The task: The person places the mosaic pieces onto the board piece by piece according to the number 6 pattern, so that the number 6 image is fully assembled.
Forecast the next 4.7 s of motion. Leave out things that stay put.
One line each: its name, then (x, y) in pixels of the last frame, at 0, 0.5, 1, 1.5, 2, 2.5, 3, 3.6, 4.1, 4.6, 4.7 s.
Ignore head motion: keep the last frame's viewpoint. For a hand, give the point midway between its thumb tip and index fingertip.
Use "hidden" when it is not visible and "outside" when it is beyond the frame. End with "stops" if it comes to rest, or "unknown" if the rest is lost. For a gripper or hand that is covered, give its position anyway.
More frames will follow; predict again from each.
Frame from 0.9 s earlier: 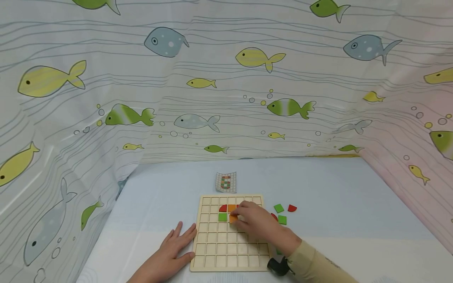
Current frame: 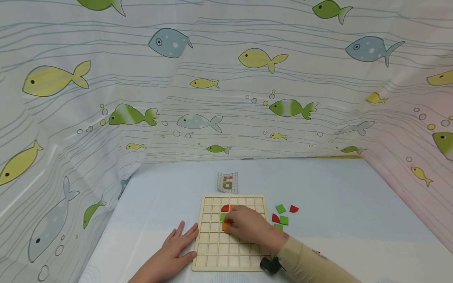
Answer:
right hand: (220, 230) (219, 230) (219, 230) (233, 223) (255, 222) (272, 224) (283, 230) (280, 251) (281, 252) (282, 247) (281, 247)

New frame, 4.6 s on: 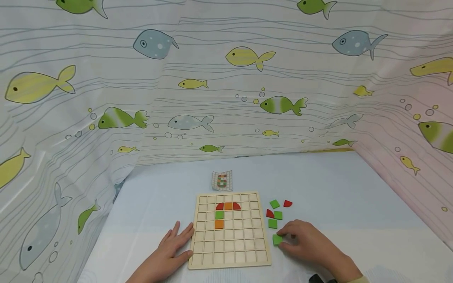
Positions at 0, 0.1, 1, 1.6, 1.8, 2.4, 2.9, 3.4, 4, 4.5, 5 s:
green square tile: (277, 239) (277, 238) (258, 220) (244, 218) (240, 219) (232, 223) (230, 224) stops
right hand: (276, 242) (275, 242) (256, 224) (241, 221) (236, 222) (229, 226) (226, 228) (225, 229) (230, 224) (246, 221) (257, 218)

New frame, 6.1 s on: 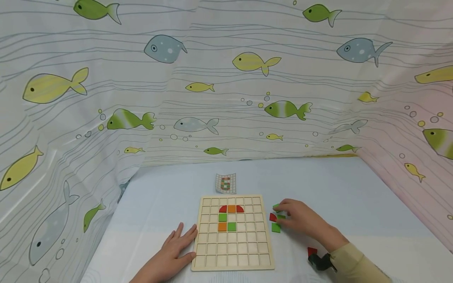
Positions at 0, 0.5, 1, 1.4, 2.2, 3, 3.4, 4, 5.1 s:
red quarter-circle tile: (273, 217) (273, 217) (272, 216) (272, 215) (260, 216) (244, 224) (242, 225) stops
right hand: (271, 217) (267, 221) (267, 220) (268, 220) (256, 220) (239, 228) (235, 229) (235, 232) (274, 218)

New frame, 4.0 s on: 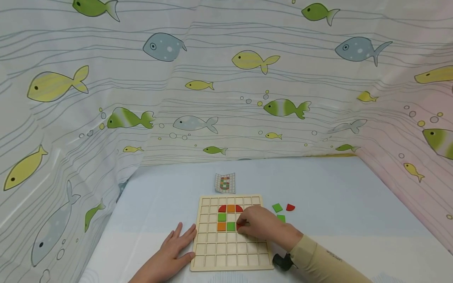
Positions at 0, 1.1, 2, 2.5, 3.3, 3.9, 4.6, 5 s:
green square tile: (275, 228) (275, 228) (276, 226) (275, 224) (258, 226) (244, 233) stops
right hand: (234, 231) (274, 218) (273, 229) (272, 225) (254, 227) (238, 236) (237, 240) (239, 235)

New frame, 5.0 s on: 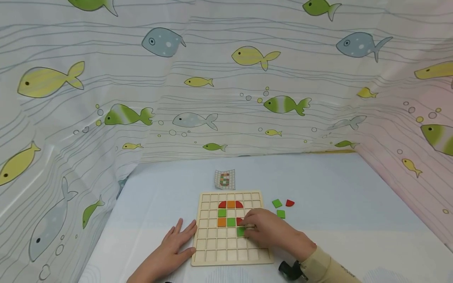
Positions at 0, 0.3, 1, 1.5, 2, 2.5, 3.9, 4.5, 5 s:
red quarter-circle tile: (290, 203) (290, 203) (290, 203) (290, 203) (290, 202) (289, 202) (253, 228) (243, 240) (241, 241)
right hand: (239, 232) (249, 225) (277, 210) (288, 204) (283, 207) (283, 206) (248, 233) (236, 244) (234, 245)

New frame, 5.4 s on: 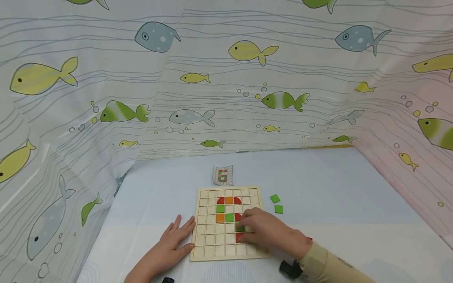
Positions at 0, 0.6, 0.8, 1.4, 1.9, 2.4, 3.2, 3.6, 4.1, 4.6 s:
green square tile: (278, 209) (278, 209) (278, 209) (278, 209) (279, 210) (275, 209) (257, 216) (247, 224) (238, 230) (232, 238)
right hand: (234, 237) (259, 217) (266, 213) (275, 210) (276, 213) (272, 213) (255, 220) (243, 227) (235, 233) (228, 241)

